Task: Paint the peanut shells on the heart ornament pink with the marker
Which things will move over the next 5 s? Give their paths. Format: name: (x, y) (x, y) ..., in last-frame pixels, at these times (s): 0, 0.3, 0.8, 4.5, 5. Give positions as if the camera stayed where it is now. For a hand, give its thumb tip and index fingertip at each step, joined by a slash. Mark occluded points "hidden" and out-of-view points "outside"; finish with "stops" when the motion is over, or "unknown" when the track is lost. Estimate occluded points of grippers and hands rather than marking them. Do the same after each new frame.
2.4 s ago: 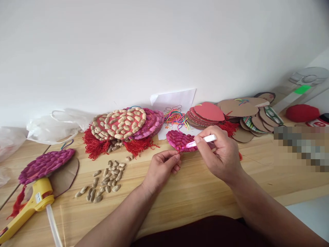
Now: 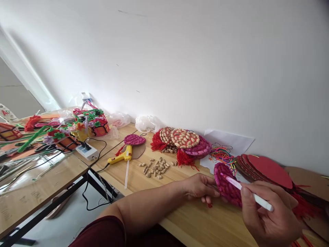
pink peanut-shell heart ornament: (227, 185) (224, 182) (157, 162) (137, 136) (137, 137)
white marker with pink tip: (248, 193) (250, 201) (249, 203) hidden hidden
left hand: (223, 198)/(228, 192) (222, 197)/(226, 188) (144, 175)/(148, 166) (130, 137)/(129, 139) (128, 139)/(127, 141)
right hand: (241, 187)/(244, 186) (246, 194)/(247, 192) (245, 199)/(245, 198) unknown

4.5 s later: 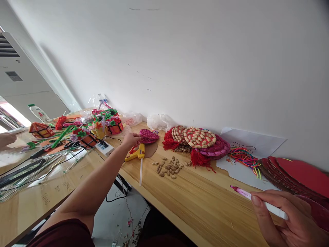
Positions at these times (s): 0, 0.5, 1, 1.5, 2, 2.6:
left hand: (142, 136)/(141, 138) (141, 137)/(140, 140) (139, 136)/(139, 137) (137, 142)/(137, 142) (137, 144)/(137, 142) (136, 145)/(137, 141)

